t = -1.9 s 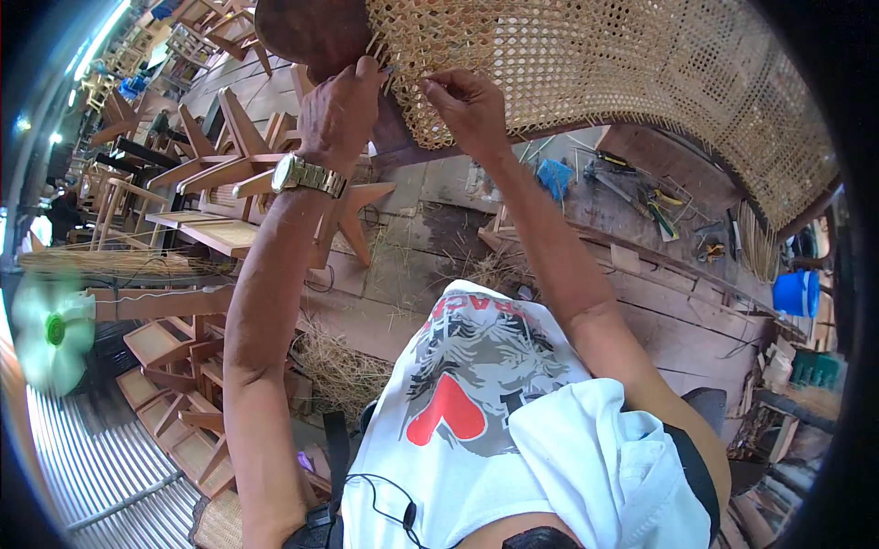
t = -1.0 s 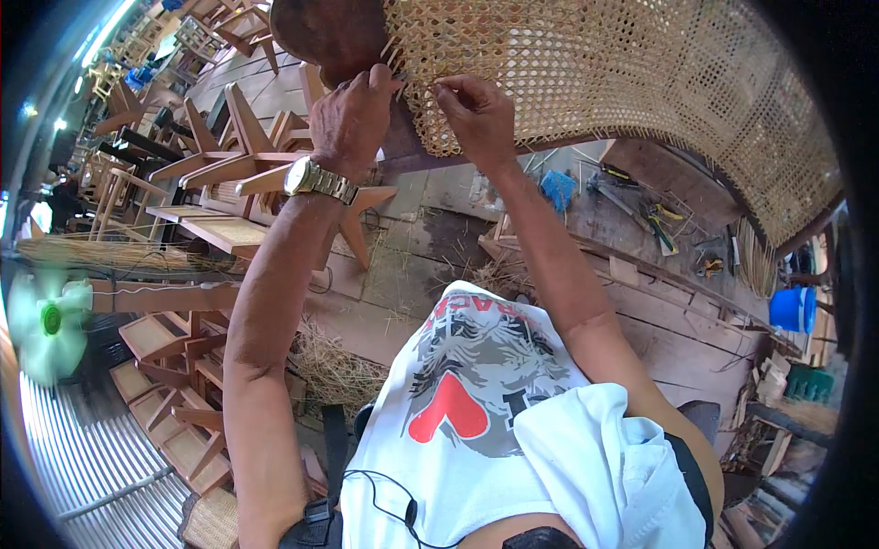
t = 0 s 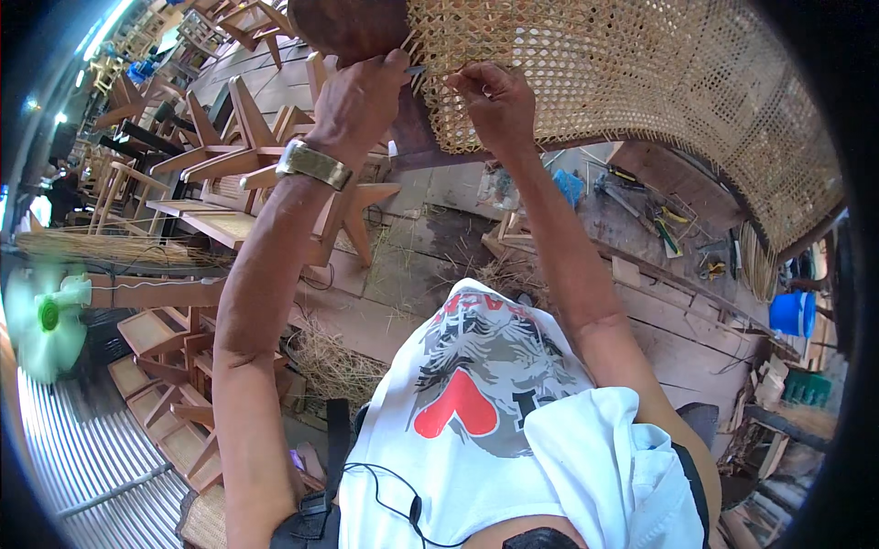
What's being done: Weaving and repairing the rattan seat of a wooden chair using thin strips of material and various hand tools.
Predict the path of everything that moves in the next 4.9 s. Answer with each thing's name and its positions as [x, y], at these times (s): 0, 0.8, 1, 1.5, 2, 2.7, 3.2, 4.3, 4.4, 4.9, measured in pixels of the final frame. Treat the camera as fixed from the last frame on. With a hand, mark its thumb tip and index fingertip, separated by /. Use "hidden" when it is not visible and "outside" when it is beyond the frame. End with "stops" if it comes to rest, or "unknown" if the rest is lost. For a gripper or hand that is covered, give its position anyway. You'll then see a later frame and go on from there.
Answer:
long thin rattan strip: [435, 74] [420, 69] [361, 41] [366, 43] [363, 55] [375, 57] [371, 41] stops
small flat metal tool: [413, 71] [353, 66] [337, 66] [293, 68] [289, 44] [224, 75] [433, 191] hidden hidden hidden
left hand: [407, 76]/[397, 71] [401, 62]/[379, 60] [250, 32]/[235, 34] [347, 36]/[307, 32] [326, 20]/[339, 26] [188, 45]/[239, 18] [424, 170]/[453, 179] [321, 94]/[329, 89] [322, 95]/[332, 93] [378, 82]/[369, 83]
right hand: [451, 79]/[458, 76] [430, 84]/[443, 78] [427, 108]/[445, 84] [529, 149]/[547, 147] [528, 153]/[542, 161] [571, 170]/[583, 177] [432, 216]/[436, 208] [612, 195]/[614, 182] [614, 193]/[617, 183] [583, 159]/[565, 157]

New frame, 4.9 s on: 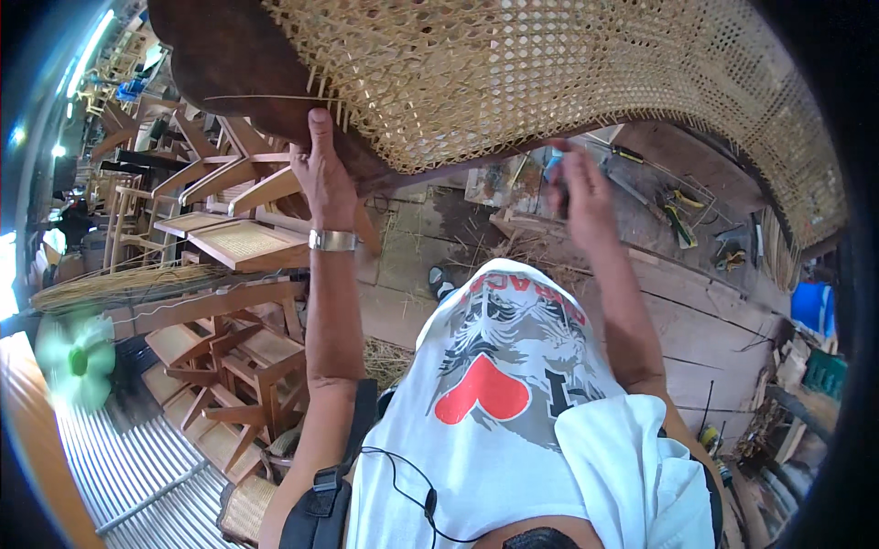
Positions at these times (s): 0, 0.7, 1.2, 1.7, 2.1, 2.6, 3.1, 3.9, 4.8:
small black-handled pliers: [560, 192] [427, 159] [426, 149] [435, 164] [433, 162] [417, 143] [420, 157] [417, 144] [410, 134]
left hand: [318, 111]/[318, 105] [388, 132]/[365, 109] [389, 131]/[367, 114] [385, 137]/[367, 124] [381, 133]/[362, 117] [384, 131]/[365, 117] [386, 129]/[367, 114] [388, 130]/[369, 111] [390, 129]/[377, 111]
right hand: [573, 156]/[552, 152] [414, 128]/[397, 139] [405, 116]/[395, 130] [417, 131]/[398, 152] [419, 129]/[396, 151] [401, 112]/[382, 127] [403, 124]/[377, 130] [402, 110]/[374, 118] [400, 92]/[369, 105]

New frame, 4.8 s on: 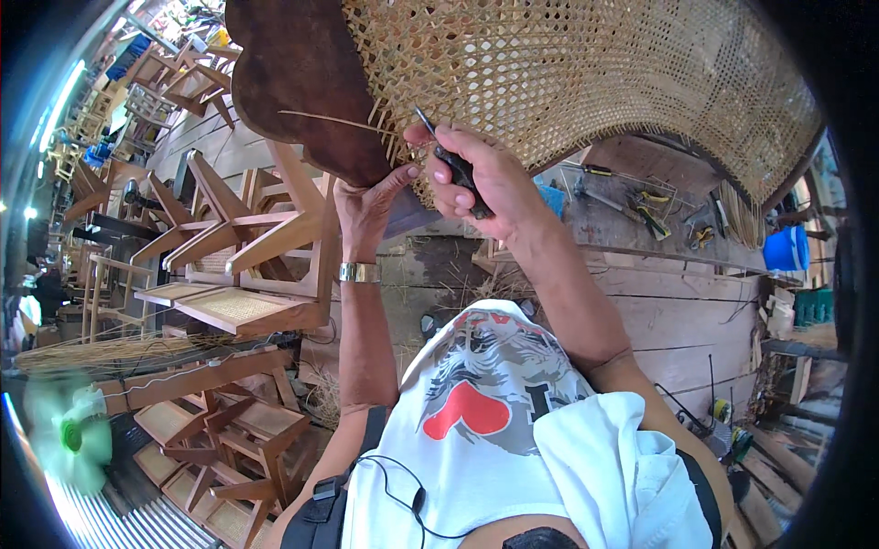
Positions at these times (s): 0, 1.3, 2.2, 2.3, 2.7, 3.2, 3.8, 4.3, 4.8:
small black-handled pliers: [455, 166] [541, 183] [467, 202] [466, 200] [461, 202] [471, 215] [501, 219] [582, 227] [582, 174]
short rattan scrap strand: hidden hidden hidden hidden hidden [436, 166] [450, 182] [546, 266] hidden
left hand: [414, 169]/[396, 154] [344, 156]/[279, 153] [432, 168]/[365, 148] [429, 167]/[364, 147] [420, 167]/[355, 150] [425, 158]/[357, 154] [426, 154]/[346, 151] [413, 152]/[336, 157] [418, 158]/[313, 167]
right hand: [445, 129]/[414, 141] [523, 176]/[533, 171] [443, 172]/[442, 186] [444, 170]/[443, 184] [441, 167]/[437, 179] [438, 169]/[435, 190] [475, 195]/[470, 212] [584, 235]/[581, 229] [571, 179]/[573, 171]

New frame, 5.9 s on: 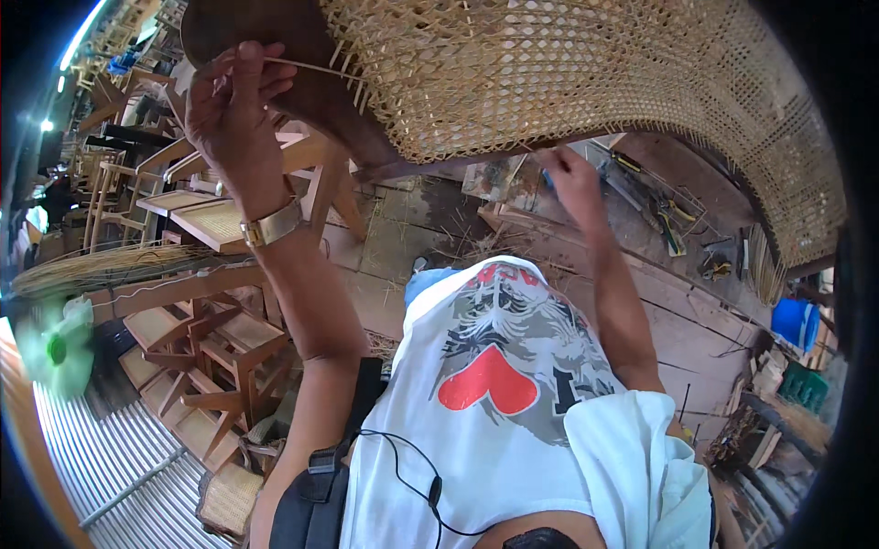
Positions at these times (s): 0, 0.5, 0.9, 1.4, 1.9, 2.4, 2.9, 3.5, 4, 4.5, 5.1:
long thin rattan strip: [309, 66] [324, 59] [291, 67] [344, 124] [317, 172] [274, 113] [249, 78] [282, 80] [282, 73] [290, 45] [281, 53]
yellow and green snips: [670, 231] [670, 231] [670, 231] [670, 231] [670, 231] [670, 231] [670, 231] [664, 212] [602, 230] [373, 163] [373, 152]
left hand: [247, 51]/[247, 50] [250, 44]/[265, 38] [329, 70]/[328, 58] [366, 149]/[372, 138] [371, 140]/[369, 134] [327, 48]/[313, 44] [289, 71]/[261, 70] [330, 71]/[310, 65] [331, 64]/[314, 62] [339, 51]/[320, 49] [325, 50]/[316, 42]
right hand: [538, 157]/[547, 164] [679, 326]/[692, 329] [555, 202]/[564, 194] [365, 89]/[405, 60] [376, 90]/[390, 67] [394, 140]/[398, 124] [636, 226]/[656, 218] [670, 231]/[678, 199] [600, 247]/[583, 223] [376, 205]/[366, 150] [380, 193]/[361, 135]

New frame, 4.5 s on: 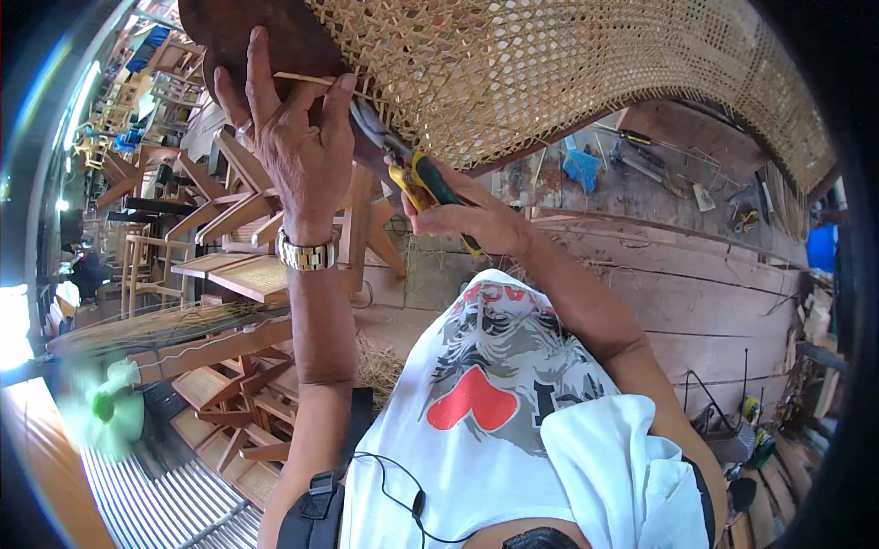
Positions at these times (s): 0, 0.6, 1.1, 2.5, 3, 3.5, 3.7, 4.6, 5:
yellow and green snips: [409, 170] [407, 160] [409, 155] [408, 156] [407, 154] [573, 220] [651, 204] [687, 191] [687, 191]
left hand: [352, 80]/[334, 82] [339, 81]/[328, 77] [337, 80]/[325, 75] [335, 80]/[325, 78] [337, 79]/[326, 79] [275, 192]/[253, 188] [314, 176]/[287, 163] [351, 103]/[345, 96] [360, 90]/[353, 88]
right hand: [416, 218]/[395, 172] [417, 207]/[387, 158] [405, 199]/[395, 150] [411, 203]/[398, 150] [416, 198]/[397, 146] [585, 256]/[574, 199] [656, 227]/[660, 186] [418, 88]/[430, 75] [380, 96]/[389, 86]

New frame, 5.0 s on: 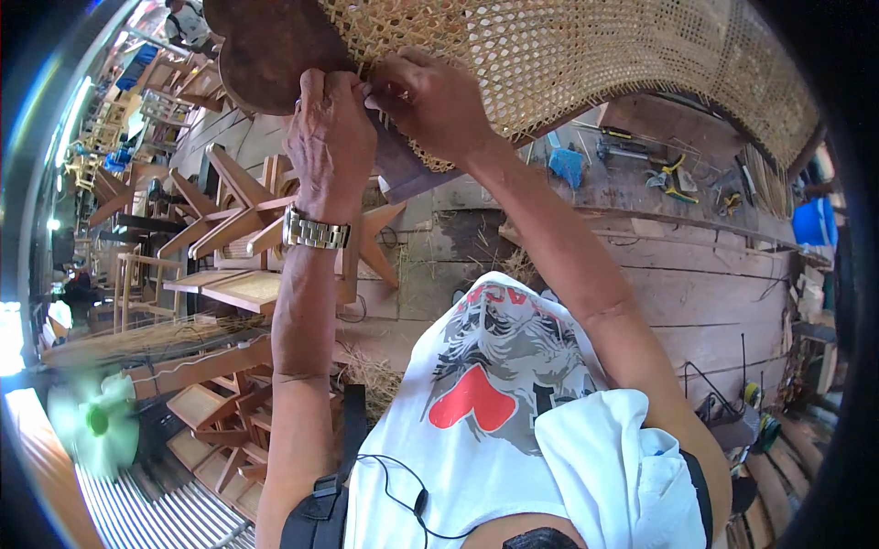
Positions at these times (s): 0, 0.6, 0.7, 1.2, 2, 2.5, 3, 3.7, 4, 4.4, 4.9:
left hand: [361, 88]/[355, 86] [361, 88]/[360, 83] [360, 89]/[360, 82] [369, 101]/[296, 89] [393, 98]/[252, 103] [392, 105]/[284, 88] [389, 100]/[315, 86] [383, 97]/[295, 104] [380, 103]/[293, 106] [382, 92]/[298, 103] [367, 104]/[315, 113]
right hand: [379, 94]/[387, 85] [376, 103]/[379, 94] [379, 102]/[379, 93] [388, 106]/[390, 92] [412, 93]/[415, 87] [404, 89]/[410, 81] [396, 88]/[416, 85] [400, 113]/[413, 102] [394, 101]/[409, 99] [401, 102]/[408, 99] [405, 120]/[410, 112]

